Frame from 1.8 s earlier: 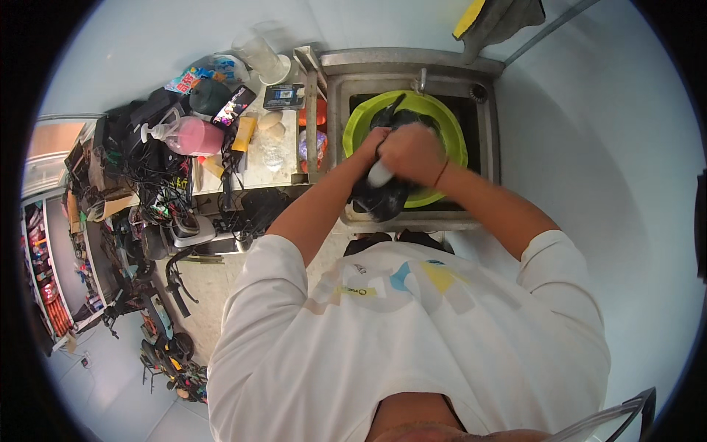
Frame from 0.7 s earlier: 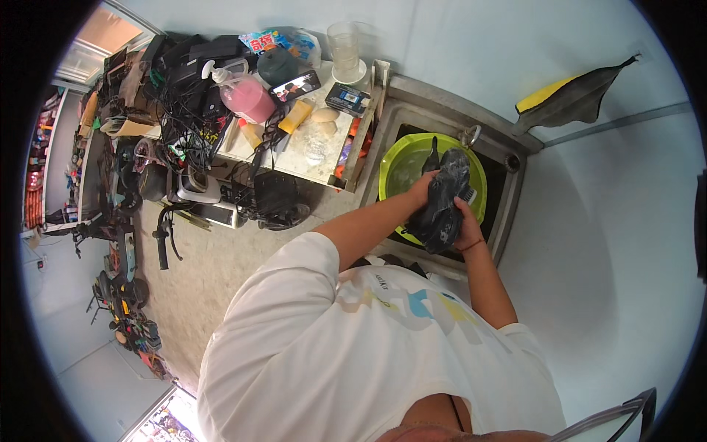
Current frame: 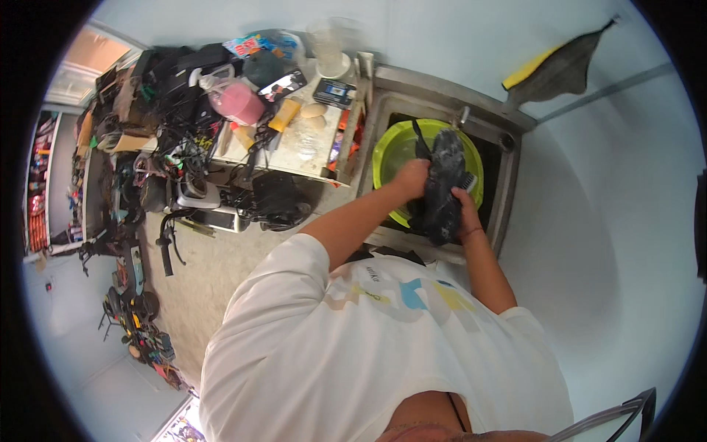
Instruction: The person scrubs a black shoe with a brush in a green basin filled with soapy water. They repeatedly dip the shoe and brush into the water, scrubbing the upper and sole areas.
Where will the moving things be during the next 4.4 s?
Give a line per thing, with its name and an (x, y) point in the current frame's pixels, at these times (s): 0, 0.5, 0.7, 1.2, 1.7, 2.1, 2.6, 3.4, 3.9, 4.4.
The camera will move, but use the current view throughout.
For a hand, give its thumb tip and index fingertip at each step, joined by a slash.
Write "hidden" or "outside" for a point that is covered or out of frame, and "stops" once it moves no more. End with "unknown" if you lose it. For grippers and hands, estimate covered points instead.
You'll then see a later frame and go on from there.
black shoe: (444, 186) (461, 183) (479, 193) (477, 186) (429, 164) (431, 163) (430, 165) (426, 164) (426, 170) (409, 174)
white scrub brush: (468, 183) (484, 184) (481, 187) (473, 195) (464, 203) hidden hidden (412, 178) (417, 176) (450, 183)
blue insole: hidden (418, 170) (395, 184) hidden hidden hidden hidden hidden hidden hidden
left hand: (424, 183)/(428, 170) (408, 174)/(410, 152) (399, 174)/(398, 158) (460, 191)/(460, 191) (418, 184)/(414, 164) (419, 187)/(405, 160) (417, 185)/(412, 152) (405, 179)/(408, 151) (406, 182)/(409, 158) (390, 179)/(391, 155)
right hand: (453, 189)/(441, 185) (473, 182)/(459, 180) (495, 195)/(480, 191) (493, 197)/(474, 189) (461, 196)/(458, 188) (436, 187)/(434, 176) (429, 173)/(429, 168) (423, 170)/(422, 167) (422, 174)/(421, 174) (449, 199)/(450, 182)

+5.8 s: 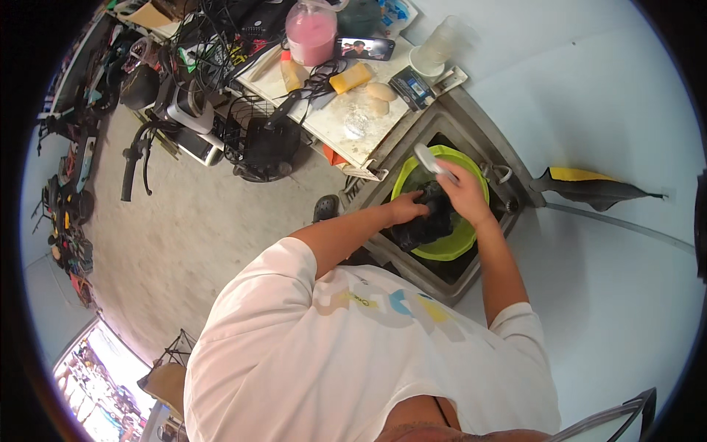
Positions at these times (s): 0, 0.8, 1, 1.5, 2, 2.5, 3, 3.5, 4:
black shoe: (425, 219) (422, 227) (421, 228) (433, 202) (453, 204) (453, 203) (459, 212) stops
white scrub brush: (432, 164) (363, 127) (380, 129) (467, 224) hidden hidden hidden hidden hidden
left hand: (427, 213)/(421, 192) (428, 217)/(432, 202) (427, 215)/(431, 202) (422, 197)/(422, 176) (435, 216)/(447, 185) (439, 217)/(452, 184) (449, 220)/(463, 191) (452, 220)/(462, 193) (452, 222)/(462, 196)
right hand: (441, 179)/(439, 164) (376, 141)/(365, 127) (388, 142)/(383, 126) (472, 235)/(465, 217) (448, 207)/(448, 203) (461, 199)/(456, 190) (465, 199)/(470, 189) (464, 213)/(471, 203) (465, 208)/(469, 199)

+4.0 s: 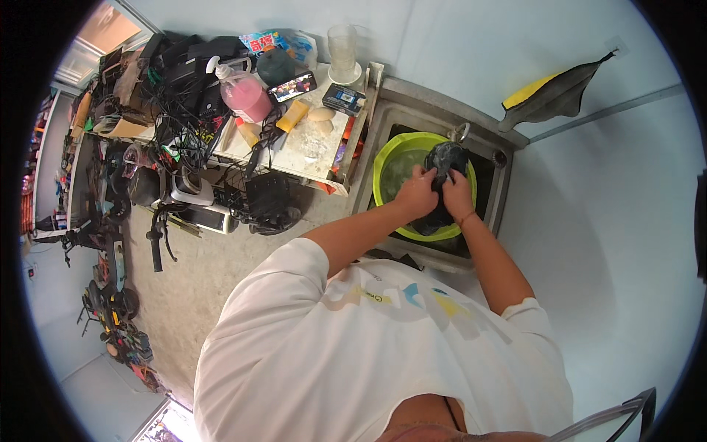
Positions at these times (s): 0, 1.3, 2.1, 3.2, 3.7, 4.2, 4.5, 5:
black shoe: (440, 186) (429, 169) (451, 191) (440, 180) (442, 175) (451, 177) (451, 177) (449, 183)
white scrub brush: hidden (452, 191) hidden hidden hidden hidden (469, 199) hidden
left hand: (433, 194)/(433, 168) (420, 140)/(438, 153) (445, 170)/(445, 168) (442, 157)/(450, 169) (443, 155)/(450, 162) (455, 164)/(447, 158) (452, 159)/(446, 155) (451, 160)/(454, 159)
right hand: (445, 178)/(448, 168) (453, 195)/(451, 180) (450, 176)/(446, 163) (451, 175)/(444, 170) (456, 179)/(448, 171) (474, 171)/(458, 168) (472, 180)/(461, 177) (468, 187)/(466, 179)

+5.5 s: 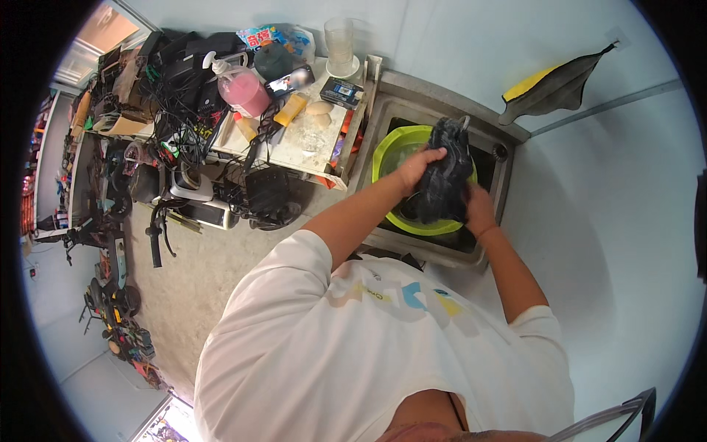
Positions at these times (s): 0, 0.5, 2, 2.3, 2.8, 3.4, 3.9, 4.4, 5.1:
black shoe: (444, 173) (452, 183) (454, 189) (451, 180) (426, 168) (423, 159) (425, 156) (429, 166) (440, 175)
left hand: (449, 155)/(450, 153) (446, 159)/(451, 159) (446, 158)/(455, 169) (444, 155)/(456, 169) (410, 136)/(429, 150) (409, 129)/(426, 137) (416, 133)/(429, 145) (429, 150)/(436, 158) (440, 154)/(446, 162)
right hand: (467, 190)/(465, 180) (466, 186)/(464, 171) (460, 175)/(454, 166) (460, 173)/(453, 165) (448, 181)/(445, 163) (450, 184)/(450, 164) (441, 180)/(440, 164) (439, 166)/(438, 153) (451, 169)/(443, 163)

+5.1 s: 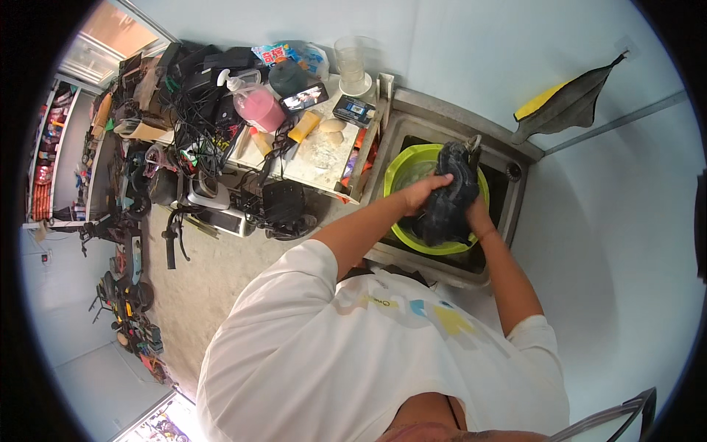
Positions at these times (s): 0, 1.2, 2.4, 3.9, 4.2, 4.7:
black shoe: (451, 196) (455, 184) (437, 169) (420, 173) (414, 175) (424, 174)
white scrub brush: hidden (476, 214) (447, 186) hidden (427, 175) hidden
left hand: (451, 174)/(457, 182) (458, 175)/(448, 153) (418, 150)/(434, 156) (414, 137)/(433, 144) (401, 134)/(423, 144) (411, 136)/(431, 149)
right hand: (463, 189)/(455, 182) (476, 210)/(470, 206) (456, 214)/(452, 188) (431, 176)/(431, 170) (427, 179)/(427, 166) (437, 174)/(438, 160)

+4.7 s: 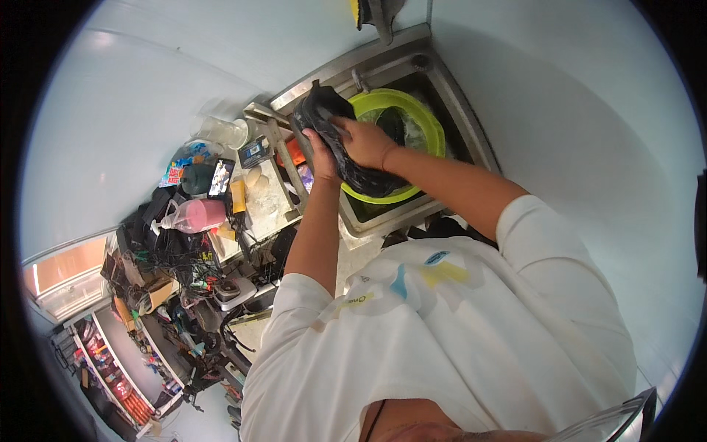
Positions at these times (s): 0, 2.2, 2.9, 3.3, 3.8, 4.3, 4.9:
black shoe: (342, 144) (347, 153) (360, 149) (358, 152) (350, 153) (352, 155) (364, 144)
left hand: (301, 132)/(331, 120) (304, 135)/(335, 118) (320, 129)/(353, 128) (318, 132)/(353, 127) (311, 137)/(343, 126) (313, 135)/(344, 127) (335, 128)/(354, 127)
right hand: (339, 139)/(333, 127) (345, 124)/(349, 97) (350, 127)/(347, 122) (355, 136)/(348, 127) (354, 146)/(346, 134) (358, 145)/(354, 138) (373, 139)/(367, 127)

